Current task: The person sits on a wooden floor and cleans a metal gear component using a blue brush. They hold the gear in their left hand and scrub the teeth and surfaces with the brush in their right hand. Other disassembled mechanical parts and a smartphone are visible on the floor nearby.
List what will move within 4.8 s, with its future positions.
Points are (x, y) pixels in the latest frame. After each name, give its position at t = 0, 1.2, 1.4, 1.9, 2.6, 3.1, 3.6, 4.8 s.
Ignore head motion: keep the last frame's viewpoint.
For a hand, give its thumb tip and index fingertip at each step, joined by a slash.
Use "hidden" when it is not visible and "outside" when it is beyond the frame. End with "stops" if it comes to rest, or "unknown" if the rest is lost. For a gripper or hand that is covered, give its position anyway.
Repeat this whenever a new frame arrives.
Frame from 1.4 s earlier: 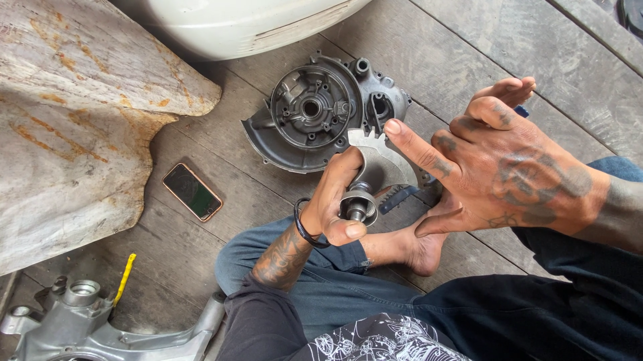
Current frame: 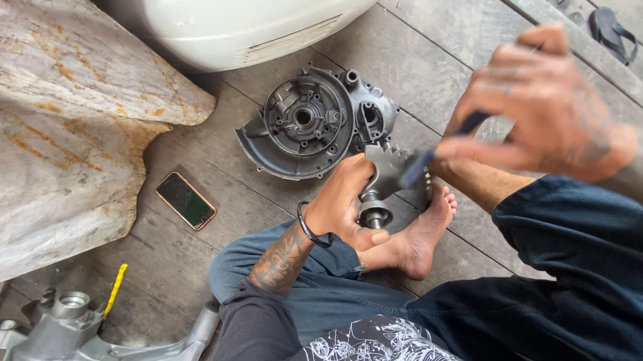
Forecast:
metal sector gear with shaft: (390, 178) (397, 178) (396, 176) (395, 177) (363, 160) (365, 158) (369, 165) (374, 155)
blue brush: (457, 135) (462, 110) (454, 114) (442, 127) (463, 124) (471, 115) (474, 110) (462, 121)
left hand: (384, 231)/(399, 175) (392, 226)/(406, 166) (396, 225)/(409, 160) (396, 227)/(409, 166) (356, 206)/(373, 160) (352, 204)/(374, 153) (357, 215)/(379, 170) (369, 196)/(389, 149)
right hand: (434, 155)/(466, 127) (419, 136)/(473, 107) (412, 149)/(461, 117) (408, 150)/(452, 119) (430, 144)/(474, 114) (434, 141)/(476, 115) (435, 145)/(469, 117) (426, 145)/(468, 120)

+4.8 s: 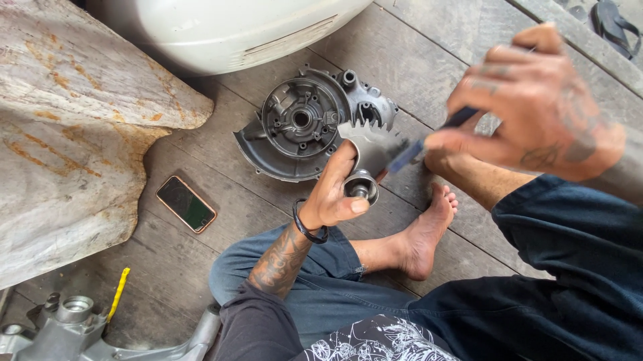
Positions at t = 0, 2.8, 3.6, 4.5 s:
metal sector gear with shaft: (369, 156) (396, 201) (435, 275) (463, 346)
blue brush: (457, 120) hidden (495, 253) (570, 312)
left hand: (363, 199)/(384, 150) (407, 244)/(404, 204) (443, 331)/(434, 274) outside/(468, 311)

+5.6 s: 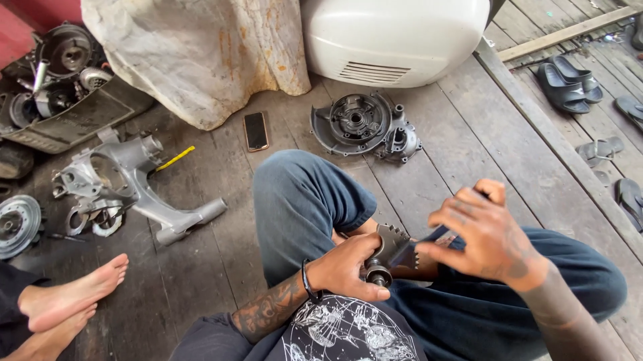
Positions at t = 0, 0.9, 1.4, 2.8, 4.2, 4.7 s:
metal sector gear with shaft: (389, 255) (383, 182) (372, 174) (373, 188) stops
blue brush: (436, 236) (405, 161) (422, 151) (396, 182) stops
left hand: (387, 292)/(399, 250) (395, 201)/(388, 178) (380, 192)/(372, 179) (376, 201)/(376, 190) (367, 193)/(371, 182) (361, 190)/(366, 181)
right hand: (419, 240)/(440, 224) (393, 159)/(410, 156) (405, 155)/(418, 155) (387, 176)/(396, 180) (385, 176)/(395, 179) (385, 181)/(396, 181)

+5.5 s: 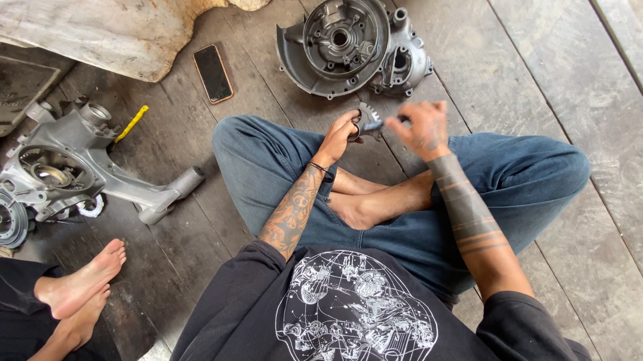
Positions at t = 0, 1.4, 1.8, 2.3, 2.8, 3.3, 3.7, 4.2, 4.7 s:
metal sector gear with shaft: (365, 121) (360, 119) (360, 120) (365, 127) (365, 130) (368, 134) stops
blue brush: (399, 120) (403, 123) (406, 122) (409, 117) (410, 117) (412, 115) (414, 111) (408, 111) (398, 116)
right hand: (384, 125)/(398, 123) (389, 123)/(406, 123) (393, 123)/(408, 121) (395, 120)/(410, 118) (395, 119)/(409, 117) (397, 116)/(412, 116) (393, 113)/(409, 116) (391, 113)/(406, 114) (386, 116)/(401, 116)

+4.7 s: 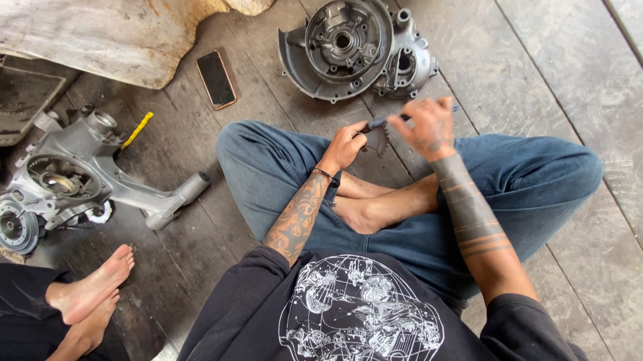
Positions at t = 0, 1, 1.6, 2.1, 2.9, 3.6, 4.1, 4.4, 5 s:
metal sector gear with shaft: (375, 136) (370, 126) (368, 124) (367, 122) (363, 119) (360, 134) (366, 126) (377, 129) (379, 124)
blue brush: (403, 117) (405, 123) (406, 126) (410, 127) (415, 122) (430, 111) stops
left hand: (363, 141)/(374, 124) (361, 133)/(364, 119) (358, 132)/(362, 118) (357, 129)/(359, 117) (352, 123)/(353, 116) (350, 112)/(364, 135) (362, 131)/(364, 134) (359, 134)/(354, 111) (373, 142)/(387, 126)
right hand: (391, 118)/(406, 117) (393, 114)/(408, 118) (392, 126)/(407, 124) (394, 127)/(410, 125) (399, 120)/(414, 122) (415, 106)/(426, 115) stops

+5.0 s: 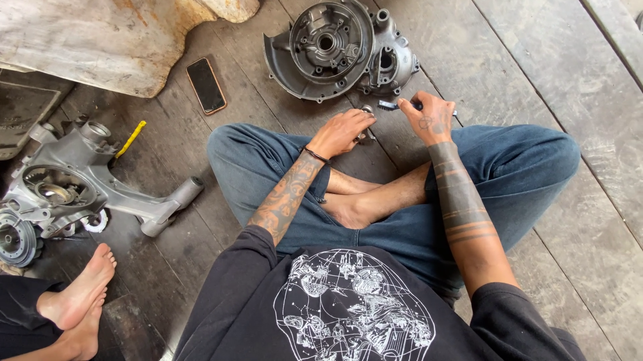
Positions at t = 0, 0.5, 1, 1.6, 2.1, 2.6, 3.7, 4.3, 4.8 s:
metal sector gear with shaft: (367, 120) (363, 122) (351, 117) (360, 125) (364, 136) (363, 134) (366, 133) (360, 123) (357, 122)
blue brush: (415, 106) (400, 118) (404, 110) (396, 123) (391, 125) (390, 125) (398, 118) (388, 129) (394, 125)
left hand: (362, 138)/(374, 122) (361, 127)/(355, 126) (353, 132)/(345, 125) (357, 138)/(352, 130) (358, 139)/(356, 131) (356, 136)/(355, 127) (357, 136)/(359, 123) (354, 133)/(352, 122) (350, 133)/(347, 125)
right hand: (399, 100)/(412, 109) (385, 115)/(398, 120) (389, 114)/(403, 113) (384, 119)/(395, 117) (383, 124)/(393, 121) (381, 126)/(393, 123) (383, 122)/(391, 120) (379, 125)/(386, 127) (385, 125)/(389, 125)

